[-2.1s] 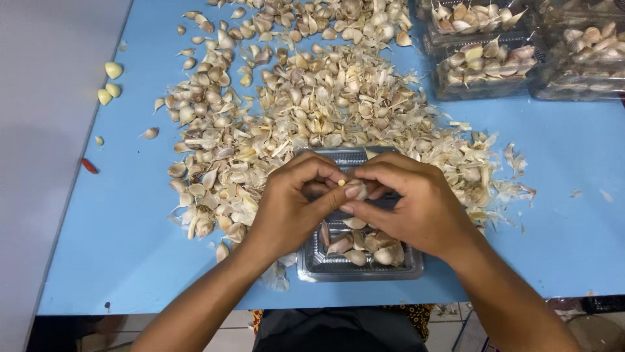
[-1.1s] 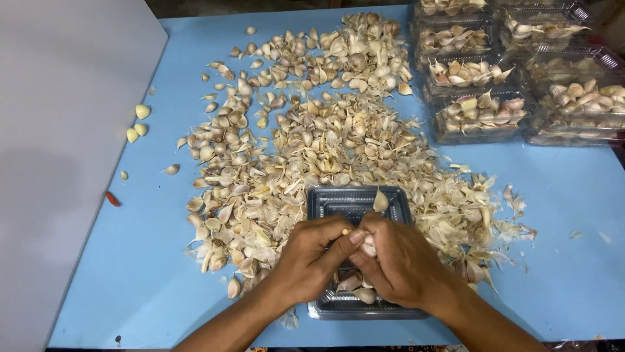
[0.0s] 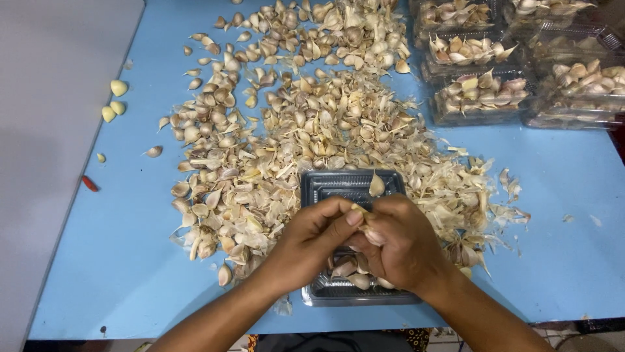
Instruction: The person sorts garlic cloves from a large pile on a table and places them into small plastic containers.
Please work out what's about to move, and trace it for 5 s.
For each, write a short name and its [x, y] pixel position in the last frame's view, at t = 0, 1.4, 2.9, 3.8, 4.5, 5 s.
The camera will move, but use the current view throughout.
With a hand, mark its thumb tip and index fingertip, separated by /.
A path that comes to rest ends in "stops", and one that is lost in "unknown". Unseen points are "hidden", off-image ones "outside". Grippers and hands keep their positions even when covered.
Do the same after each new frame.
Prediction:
partial garlic bulb: [369, 228] [358, 219] [359, 228] [350, 198] [360, 237] [347, 239]
dry garlic stem: [358, 209] hidden [397, 239] [389, 209] [410, 233] [484, 197]
left hand: [358, 216]/[360, 233] [365, 232]/[367, 201] [363, 241]/[358, 234] [351, 201]/[360, 194] [369, 236]/[362, 241] [361, 250]/[350, 241]
right hand: [351, 229]/[380, 241] [371, 222]/[374, 226] [370, 236]/[375, 247] [367, 207]/[366, 232] [386, 240]/[401, 257] [457, 194]/[478, 222]

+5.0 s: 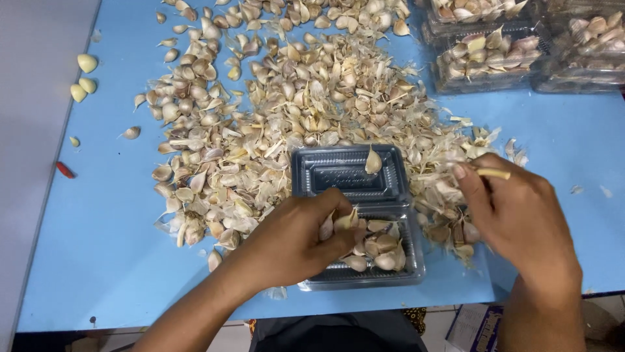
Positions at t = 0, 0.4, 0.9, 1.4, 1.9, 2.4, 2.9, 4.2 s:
partial garlic bulb: [342, 224] [347, 224] [345, 234] [322, 235] hidden hidden hidden hidden
left hand: [357, 235]/[345, 226] [362, 240]/[353, 226] [369, 252]/[358, 242] [330, 247]/[329, 217] [340, 249]/[342, 233] [317, 238]/[317, 231] [265, 236]/[284, 200] [384, 288]/[365, 275]
right hand: [462, 171]/[484, 200] [424, 199]/[442, 165] [379, 234]/[373, 223] [353, 243]/[347, 229] [344, 259]/[336, 243] [360, 243]/[359, 229] [357, 250]/[352, 222] [372, 291]/[381, 282]

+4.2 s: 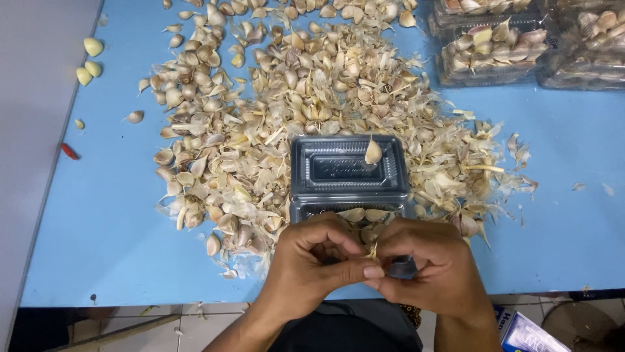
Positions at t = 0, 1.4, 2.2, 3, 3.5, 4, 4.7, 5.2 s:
yellowish garlic clove: hidden [324, 219] [368, 232] [382, 224] [377, 243] [377, 244] [367, 250] [347, 229]
left hand: [377, 272]/[359, 258] [322, 222]/[326, 200] [370, 244]/[375, 226] [374, 230]/[382, 210] [384, 266]/[377, 240] [386, 259]/[383, 231] [382, 269]/[378, 243] [340, 236]/[350, 216]
right hand: [365, 274]/[375, 266] [385, 229]/[380, 209] [379, 232]/[374, 231] [391, 231]/[390, 230] [392, 257]/[388, 259] [392, 243]/[390, 250] [383, 252]/[387, 266] [380, 239]/[371, 249]

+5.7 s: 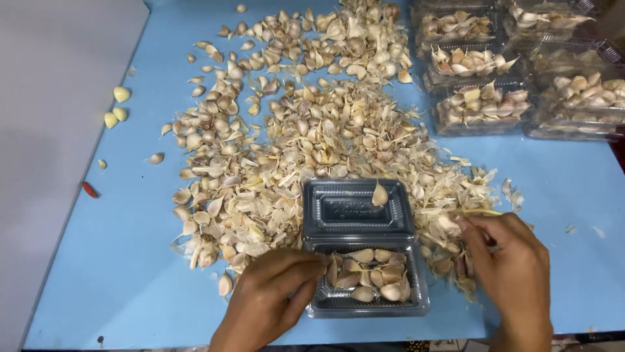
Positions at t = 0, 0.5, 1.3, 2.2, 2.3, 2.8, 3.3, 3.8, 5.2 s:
pointed tan garlic clove: [379, 196] [379, 196] [379, 196] [382, 198] [382, 199] [354, 248] hidden hidden hidden
left hand: [320, 277]/[325, 271] [349, 296]/[352, 277] [365, 290]/[359, 281] [387, 210]/[390, 194] [383, 206]/[387, 195] [357, 259]/[364, 252] [355, 306]/[364, 276] [341, 341]/[355, 277] [276, 123]/[283, 116]
right hand: [464, 226]/[461, 217] [415, 277]/[413, 250] [396, 282]/[385, 267] [411, 265]/[409, 243] [412, 265]/[410, 244] [417, 264]/[416, 243] [404, 272]/[403, 253] [390, 269]/[404, 267] [309, 128]/[300, 121]

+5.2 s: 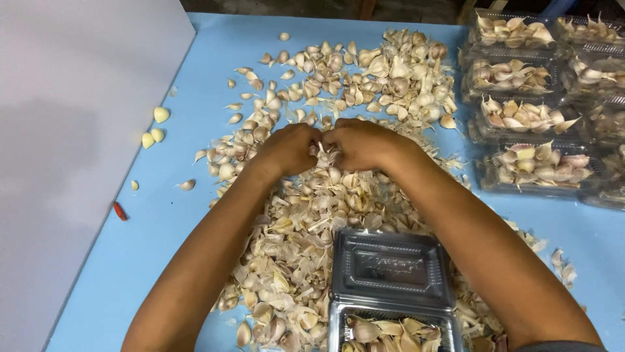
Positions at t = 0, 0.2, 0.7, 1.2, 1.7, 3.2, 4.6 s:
pale garlic clove: hidden hidden [310, 169] [375, 341] hidden hidden hidden
garlic cloves with papery skin: [325, 156] [324, 154] [396, 150] [434, 345] outside outside [393, 346]
left hand: [312, 161]/[319, 154] [313, 160]/[319, 152] [306, 182]/[316, 164] [379, 343]/[380, 336] outside/[391, 343] [390, 351]/[391, 340] [334, 345]/[343, 339]
right hand: [346, 172]/[336, 161] [341, 163]/[334, 158] [402, 158]/[393, 149] outside/[435, 347] outside outside/[444, 345] outside/[391, 349]

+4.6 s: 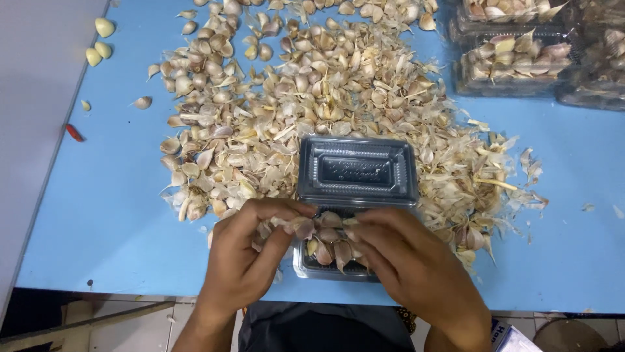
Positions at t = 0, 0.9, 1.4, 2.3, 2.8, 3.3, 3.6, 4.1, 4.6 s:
garlic cloves with papery skin: [352, 228] [387, 231] [386, 215] [413, 223] [412, 231] [422, 235] [424, 235] [441, 237] [459, 244]
left hand: [289, 223]/[298, 218] [364, 235]/[369, 232] [373, 212]/[359, 220] [416, 244]/[412, 207] [413, 236]/[423, 218] [426, 235]/[432, 224] [429, 241]/[432, 220] [447, 236]/[446, 228] [449, 253]/[446, 238]
right hand: [358, 250]/[349, 230] [380, 243]/[390, 233] [403, 253]/[409, 247] [428, 227]/[432, 218] [423, 234]/[421, 222] [438, 236]/[428, 229] [448, 236]/[445, 227] [447, 234]/[444, 226] [470, 255]/[441, 252]

